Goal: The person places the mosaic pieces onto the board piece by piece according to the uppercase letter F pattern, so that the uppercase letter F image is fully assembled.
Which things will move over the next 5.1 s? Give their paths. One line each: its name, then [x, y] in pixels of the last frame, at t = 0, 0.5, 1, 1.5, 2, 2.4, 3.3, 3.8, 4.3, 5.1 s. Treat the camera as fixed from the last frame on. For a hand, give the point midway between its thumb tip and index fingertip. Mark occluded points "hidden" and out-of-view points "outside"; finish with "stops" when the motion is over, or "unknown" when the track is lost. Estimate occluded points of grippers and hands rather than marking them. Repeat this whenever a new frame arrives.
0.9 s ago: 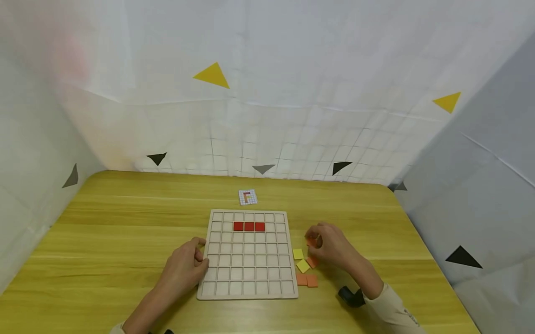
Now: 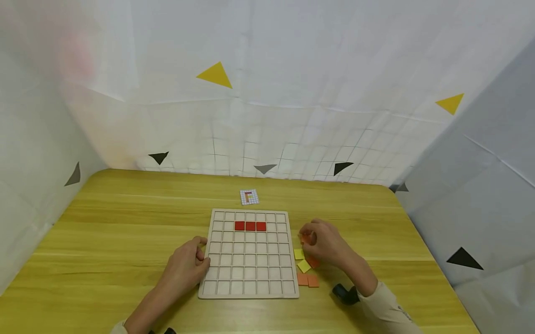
orange square mosaic tile: [307, 238] [301, 237] [293, 236] [285, 237] [276, 237] [270, 238] [257, 238] [252, 238] [246, 237] [240, 235]
right hand: [308, 241] [302, 239] [294, 238] [287, 239] [278, 238] [270, 239] [259, 240] [253, 240] [247, 238] [242, 237]

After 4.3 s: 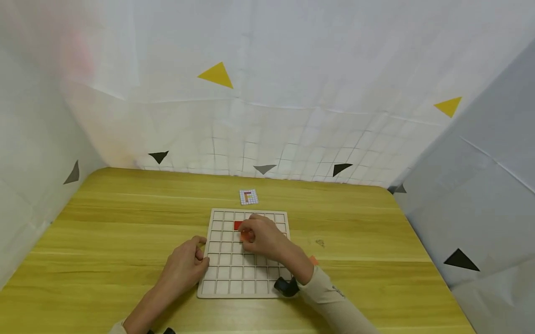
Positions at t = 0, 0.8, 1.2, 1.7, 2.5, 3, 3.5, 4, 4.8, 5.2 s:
right hand: [247, 238] [241, 237] [240, 238] [242, 239] [263, 238] [275, 238] [286, 240] [294, 243] [310, 247] [316, 250]

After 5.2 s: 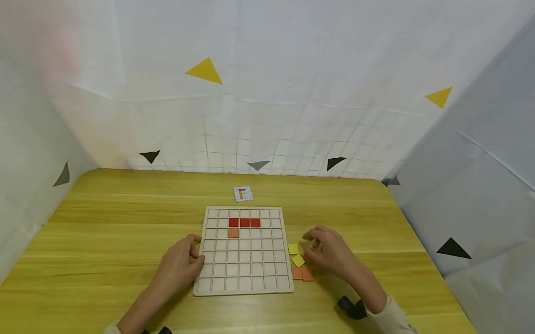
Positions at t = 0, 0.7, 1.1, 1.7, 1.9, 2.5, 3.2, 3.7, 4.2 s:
orange square mosaic tile: [308, 256] [308, 256] [308, 256] [310, 253] [309, 251] [304, 250] [289, 247] [279, 246] [273, 245]
right hand: [310, 245] [311, 258] [310, 260] [312, 256] [312, 253] [306, 252] [289, 249] [280, 247] [275, 246]

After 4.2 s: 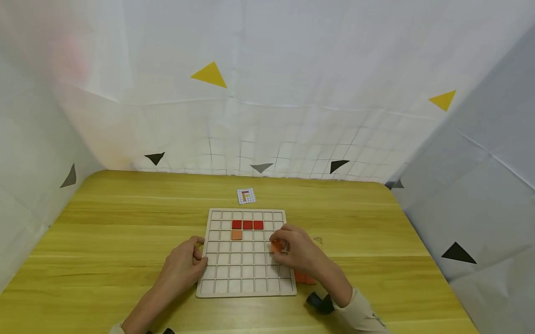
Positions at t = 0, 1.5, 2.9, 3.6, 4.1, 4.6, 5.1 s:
orange square mosaic tile: [276, 247] [262, 247] [247, 248] [240, 247] [238, 246] stops
right hand: [278, 249] [263, 250] [249, 250] [242, 249] stops

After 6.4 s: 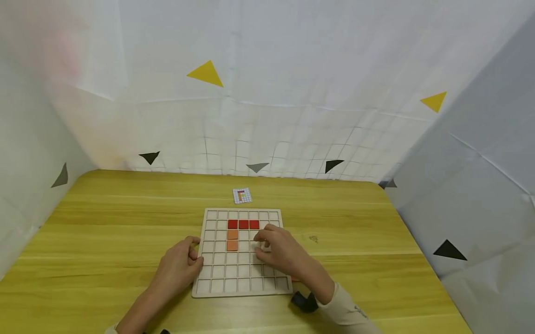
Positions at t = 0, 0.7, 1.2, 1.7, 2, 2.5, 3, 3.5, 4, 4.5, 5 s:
right hand: [261, 247] [279, 249] [292, 252] [300, 254] [303, 258] [307, 267] [308, 277] [307, 279] [309, 278] [310, 275] [305, 272]

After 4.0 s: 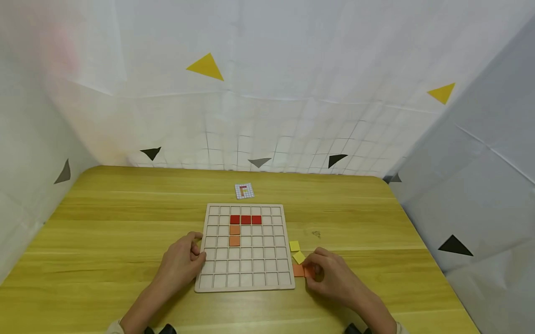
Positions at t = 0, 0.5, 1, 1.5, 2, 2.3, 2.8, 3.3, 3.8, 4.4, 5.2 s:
orange square mosaic tile: [309, 272] [311, 269] [306, 267] [299, 264] [295, 264] [294, 264] [290, 264] [288, 263] [285, 263] [280, 258] [273, 257]
right hand: [311, 274] [313, 271] [308, 268] [301, 268] [296, 268] [295, 268] [292, 268] [291, 268] [287, 267] [281, 262] [275, 261]

